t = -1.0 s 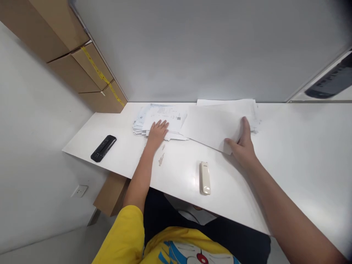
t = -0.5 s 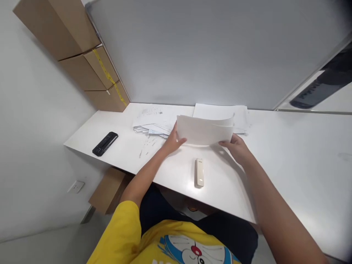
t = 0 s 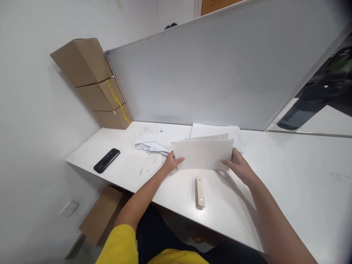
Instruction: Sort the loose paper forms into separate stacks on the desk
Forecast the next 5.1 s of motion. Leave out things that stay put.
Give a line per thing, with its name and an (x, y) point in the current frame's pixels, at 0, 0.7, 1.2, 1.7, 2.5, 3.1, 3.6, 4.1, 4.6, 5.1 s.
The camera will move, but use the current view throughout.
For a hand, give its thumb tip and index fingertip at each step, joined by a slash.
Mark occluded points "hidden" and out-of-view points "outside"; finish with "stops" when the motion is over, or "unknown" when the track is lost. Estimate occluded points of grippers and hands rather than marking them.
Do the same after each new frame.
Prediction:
blank white paper sheets: (202, 154) (204, 153) (202, 153) (223, 224) (244, 236) (249, 148) (230, 138) (220, 133) stops
cream stapler: (200, 192) (200, 192) (200, 192) (201, 188) (202, 182) (201, 189) stops
left hand: (187, 158)/(183, 153) (181, 152)/(180, 151) (182, 152)/(180, 149) (177, 171)/(185, 166) (205, 207)/(217, 197) (208, 205)/(204, 179) (208, 207)/(203, 180) (208, 206)/(203, 180) (172, 146)/(165, 136) (164, 139)/(158, 135)

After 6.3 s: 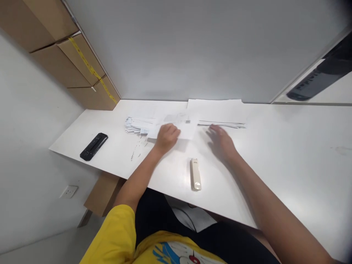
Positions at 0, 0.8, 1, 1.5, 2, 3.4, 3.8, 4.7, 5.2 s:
printed invoice sheets: (175, 123) (196, 118) (192, 120) (201, 127) (224, 183) hidden hidden (221, 111) (221, 111)
left hand: (178, 135)/(180, 135) (195, 148)/(198, 132) (187, 135)/(177, 115) (177, 126)/(173, 124) (156, 160)/(164, 156) (199, 194)/(190, 166) (202, 199)/(192, 166) (163, 120)/(157, 111) (158, 119)/(157, 115)
right hand: (218, 130)/(206, 129) (208, 132)/(204, 127) (210, 131)/(207, 128) (220, 132)/(220, 127) (239, 193)/(235, 183) unknown

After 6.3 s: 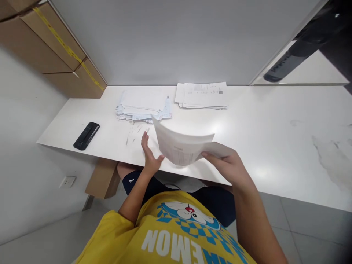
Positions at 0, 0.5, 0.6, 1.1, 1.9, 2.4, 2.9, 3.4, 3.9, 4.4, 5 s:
printed table form sheets: (181, 146) (220, 157) (216, 165) (194, 175) (201, 184) (203, 182) (203, 181) (204, 172) (204, 172) (240, 92) (201, 93)
left hand: (165, 155)/(151, 134) (178, 167)/(179, 160) (177, 168)/(178, 162) (164, 169)/(159, 156) (172, 167)/(167, 152) (173, 163)/(172, 156) (176, 160)/(175, 158) (175, 159)/(175, 148) (185, 168)/(190, 156) (153, 118)/(155, 111) (156, 111)/(157, 108)
right hand: (200, 151)/(199, 150) (224, 162)/(233, 155) (222, 167)/(229, 159) (216, 183)/(214, 183) (222, 182)/(219, 195) (222, 181)/(217, 175) (226, 180)/(221, 176) (227, 174)/(223, 164) (227, 173)/(223, 161) (260, 103)/(259, 95) (223, 95)/(227, 89)

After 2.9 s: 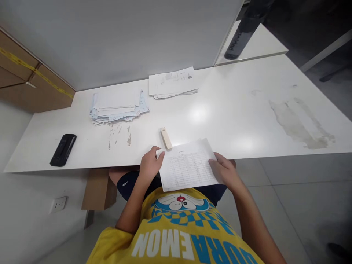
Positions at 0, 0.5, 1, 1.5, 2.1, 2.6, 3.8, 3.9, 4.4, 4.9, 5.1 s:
printed table form sheets: (187, 165) (186, 158) (189, 157) (203, 76) (171, 84) stops
plain white paper sheets: (118, 98) (118, 98) (118, 98) (118, 98) (118, 100) (136, 106) (138, 103) (138, 104) (129, 126) (132, 131) (133, 132)
left hand: (161, 152)/(161, 151) (160, 152)/(158, 142) (171, 158)/(173, 145) (130, 117)/(131, 109) (133, 110)/(134, 106) (153, 119)/(158, 119) (109, 110)/(108, 110) (110, 109)/(109, 109) (112, 135)/(112, 130) (111, 137)/(118, 132) (118, 136)/(118, 133)
right hand: (208, 159)/(204, 156) (208, 153)/(204, 145) (208, 152)/(204, 143) (222, 83)/(220, 76) (191, 82)/(193, 75) (161, 109)/(162, 105) (169, 105)/(168, 104) (169, 105)/(168, 104) (154, 116)/(152, 113) (154, 127)/(149, 120) (154, 126)/(149, 121)

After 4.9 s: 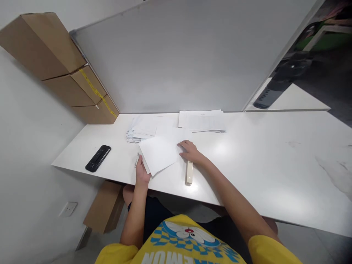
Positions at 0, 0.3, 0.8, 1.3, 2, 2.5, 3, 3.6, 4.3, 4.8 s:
plain white paper sheets: (161, 153) (161, 153) (164, 154) (182, 186) (221, 211) (218, 208) (217, 206) (222, 203) hidden hidden
cream stapler: (189, 173) (189, 173) (189, 173) hidden hidden (192, 173) (190, 169) (191, 166) (187, 165) (187, 165)
left hand: (142, 154)/(148, 151) (148, 154)/(148, 151) (150, 166)/(145, 162) (152, 189)/(150, 180) (201, 177)/(204, 168) (196, 170)/(200, 162) (194, 167)/(199, 162) (199, 175)/(195, 164) (192, 167)/(196, 158) (188, 164)/(192, 158)
right hand: (181, 153)/(177, 146) (181, 153)/(177, 147) (179, 152)/(177, 147) (210, 184)/(209, 185) (243, 210)/(239, 208) (238, 204)/(232, 203) (240, 205)/(237, 205) (244, 201)/(240, 199) unknown

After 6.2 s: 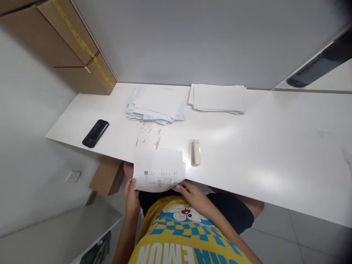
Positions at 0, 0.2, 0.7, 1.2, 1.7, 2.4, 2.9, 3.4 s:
invoice sheets with QR code: (159, 170) (161, 171) (164, 165) (166, 163) (184, 162) (191, 163) (201, 177) (212, 191)
left hand: (137, 178)/(137, 177) (141, 179)/(139, 175) (144, 160)/(141, 158) (145, 156)/(143, 152) (151, 155)/(146, 160) (157, 160)/(157, 159) (157, 171)/(161, 168) (168, 177)/(173, 173)
right hand: (176, 185)/(174, 188) (178, 181)/(174, 182) (193, 173)/(185, 167) (195, 168)/(191, 164) (213, 161)/(204, 160) (225, 169)/(220, 166) (221, 186)/(214, 181) (230, 191)/(224, 188)

